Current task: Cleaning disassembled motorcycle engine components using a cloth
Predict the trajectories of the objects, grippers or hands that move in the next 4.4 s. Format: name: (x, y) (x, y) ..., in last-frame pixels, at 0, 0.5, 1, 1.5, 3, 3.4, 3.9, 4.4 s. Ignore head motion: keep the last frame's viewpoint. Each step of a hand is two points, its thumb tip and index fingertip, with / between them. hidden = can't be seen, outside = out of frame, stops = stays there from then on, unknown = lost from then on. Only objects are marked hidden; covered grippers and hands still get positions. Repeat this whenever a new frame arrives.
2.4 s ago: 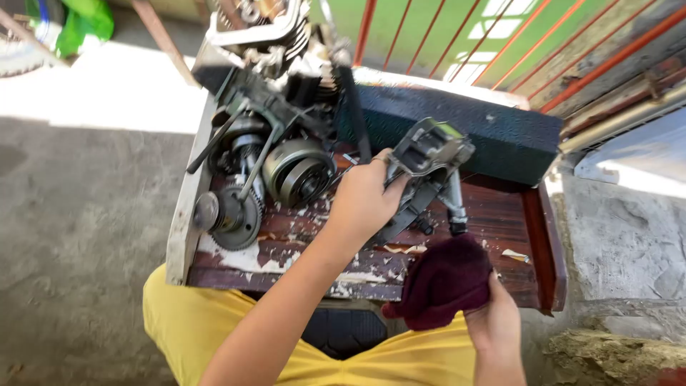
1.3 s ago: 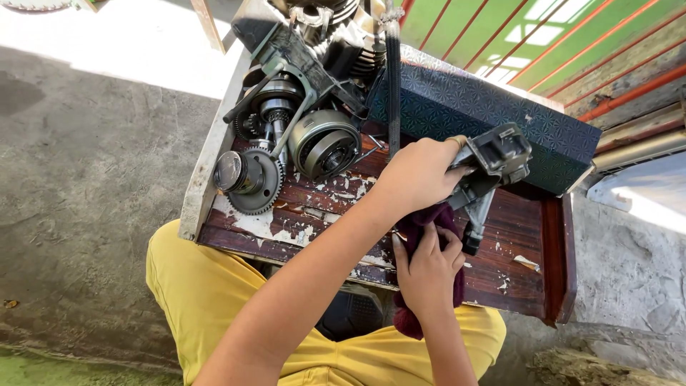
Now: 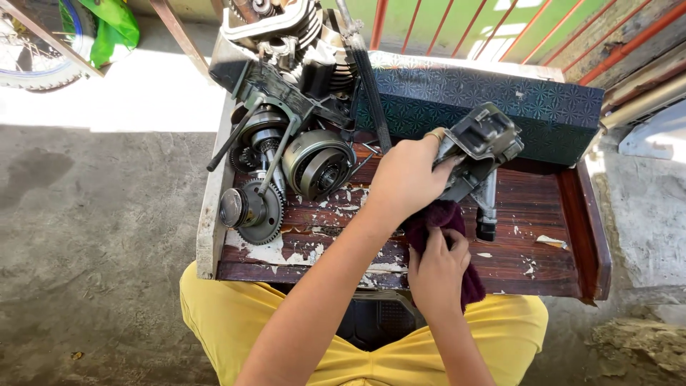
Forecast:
maroon cloth: (442, 241) (429, 247) (425, 249) (427, 270) (436, 270) (429, 264) (437, 263) (424, 261)
left hand: (455, 164)/(444, 134) (448, 159)/(438, 135) (446, 156)/(434, 142) (445, 158)/(434, 141) (448, 157)/(440, 136) (464, 156)/(444, 144) (481, 160)/(457, 154) (456, 152)/(439, 137)
right hand: (411, 248)/(427, 230) (414, 259)/(434, 214) (422, 257)/(434, 214) (457, 239)/(442, 229) (448, 244)/(442, 244) (470, 240)/(447, 239) (453, 241)/(429, 259) (414, 249)/(422, 232)

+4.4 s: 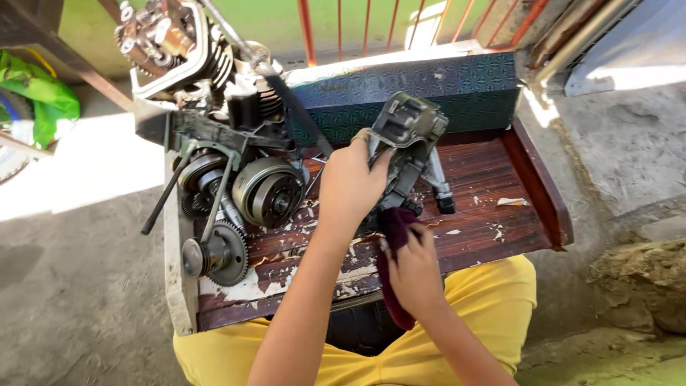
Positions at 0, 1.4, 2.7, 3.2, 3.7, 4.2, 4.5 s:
maroon cloth: (394, 257) (393, 265) (411, 267) (389, 272) (397, 269) (396, 273) (400, 282)
right hand: (383, 248)/(387, 231) (387, 242)/(399, 229) (448, 224)/(419, 234) (387, 246)/(389, 233) (386, 243)/(399, 226) (389, 251)/(400, 245) (377, 256)/(393, 237)

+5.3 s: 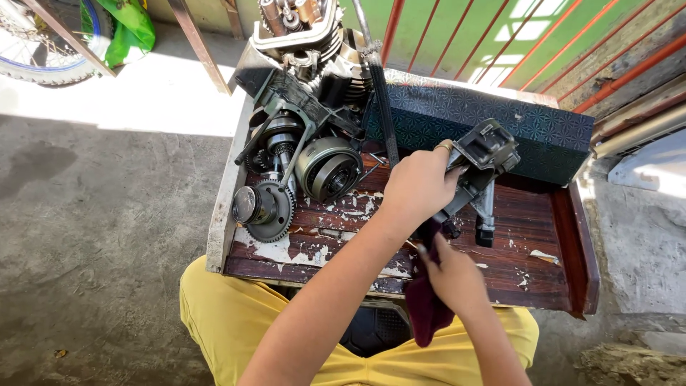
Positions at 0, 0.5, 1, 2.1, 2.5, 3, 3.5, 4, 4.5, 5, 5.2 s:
gray metal crankcase cover: (478, 166) (475, 169) (475, 170) (479, 169) (480, 173) (487, 179) (489, 177) (482, 179) (485, 181) (485, 177) (484, 176)
maroon cloth: (426, 289) (421, 290) (417, 291) (426, 298) (417, 299) (440, 296) (441, 295) (431, 294) (446, 298) stops
left hand: (454, 172)/(444, 143) (453, 173)/(442, 149) (452, 174)/(443, 151) (456, 176)/(447, 154) (455, 176)/(447, 154) (466, 182)/(451, 170) (463, 181)/(453, 160) (462, 179)/(453, 161) (463, 181)/(455, 169) (464, 175)/(455, 163) (461, 176)/(449, 158)
right hand: (424, 258)/(434, 239) (416, 260)/(422, 248) (419, 257)/(434, 241) (434, 250)/(445, 222) (422, 260)/(420, 252) (431, 266)/(434, 246) (428, 250)/(427, 224) (417, 261)/(415, 254) (438, 255)/(435, 233) (434, 253)/(431, 242) (440, 255)/(434, 227)

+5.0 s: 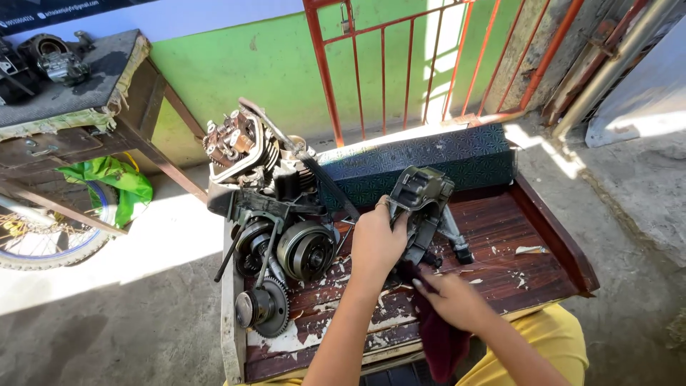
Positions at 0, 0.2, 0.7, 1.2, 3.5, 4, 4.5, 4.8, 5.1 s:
gray metal crankcase cover: (421, 210) (421, 209) (414, 209) (407, 208) (396, 229) (398, 228) (400, 224) (382, 212) (384, 213)
maroon cloth: (439, 327) (443, 332) (421, 328) (425, 322) (452, 289) (452, 289) (452, 289) (454, 291) (451, 306)
left hand: (403, 216)/(393, 209) (402, 218)/(389, 205) (398, 215)/(385, 203) (391, 212)/(382, 206) (379, 251)/(368, 252) (376, 255)/(370, 249) (372, 247)/(372, 244) (359, 246)/(356, 237) (360, 246)/(353, 239)
right hand: (422, 289)/(418, 279) (430, 288)/(416, 264) (410, 302)/(403, 297) (413, 293)/(413, 278) unknown

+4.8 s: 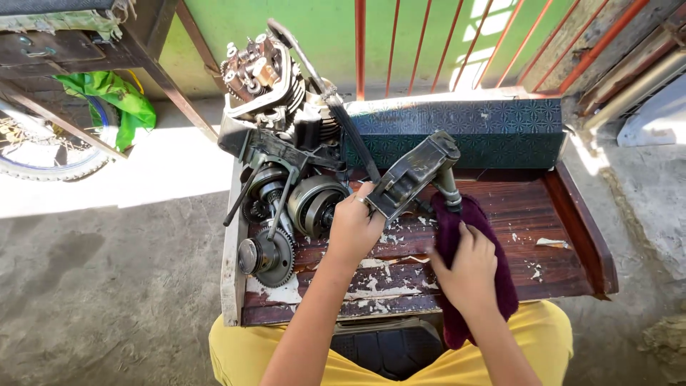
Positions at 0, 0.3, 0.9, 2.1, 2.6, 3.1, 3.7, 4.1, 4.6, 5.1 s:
gray metal crankcase cover: (414, 178) (415, 179) (416, 178) (411, 175) (404, 172) (401, 168) (398, 176) (412, 179) (407, 175) (414, 175)
maroon cloth: (472, 270) (465, 285) (470, 271) (446, 278) (446, 275) (457, 278) (450, 272) (464, 261) (432, 278) (434, 278)
left hand: (382, 210)/(381, 200) (383, 210)/(377, 202) (379, 212)/(383, 192) (379, 199)/(382, 190) (370, 202)/(373, 188) (373, 191)/(375, 179) (378, 193)/(375, 183) (398, 185)/(389, 180) (391, 187)/(381, 183) (394, 186)/(387, 174)
right hand: (432, 251)/(464, 226) (471, 238)/(473, 232) (509, 258)/(488, 235) (363, 265)/(374, 235) (364, 256)/(377, 241) (381, 249)/(393, 230) (494, 246)/(455, 238) (518, 254)/(492, 281) (380, 279)/(380, 253) (382, 270)/(378, 254)

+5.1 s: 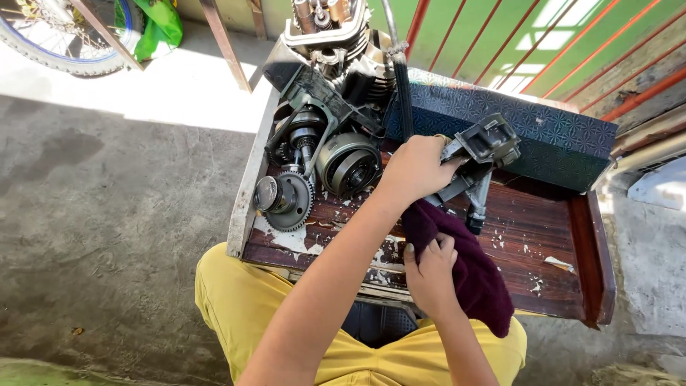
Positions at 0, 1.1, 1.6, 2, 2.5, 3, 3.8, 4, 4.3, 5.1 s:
maroon cloth: (464, 264) (460, 264) (464, 267) (465, 266) (462, 265) (461, 262) (495, 283) (487, 277) (462, 265) (458, 269)
left hand: (456, 163)/(446, 149) (455, 160)/(439, 156) (459, 163)/(441, 160) (459, 161)/(442, 157) (459, 163)/(441, 163) (456, 161)/(437, 160) (453, 161)/(438, 161) (452, 161)/(436, 162) (455, 159)/(437, 160) (457, 163)/(448, 150)
right hand: (410, 242)/(406, 226) (402, 252)/(408, 231) (407, 258)/(408, 232) (410, 255)/(413, 235) (404, 237)/(409, 233) (511, 247)/(473, 228) (499, 283)/(516, 265) (498, 268)/(501, 267) (470, 239)/(469, 236) (397, 231)/(404, 213)

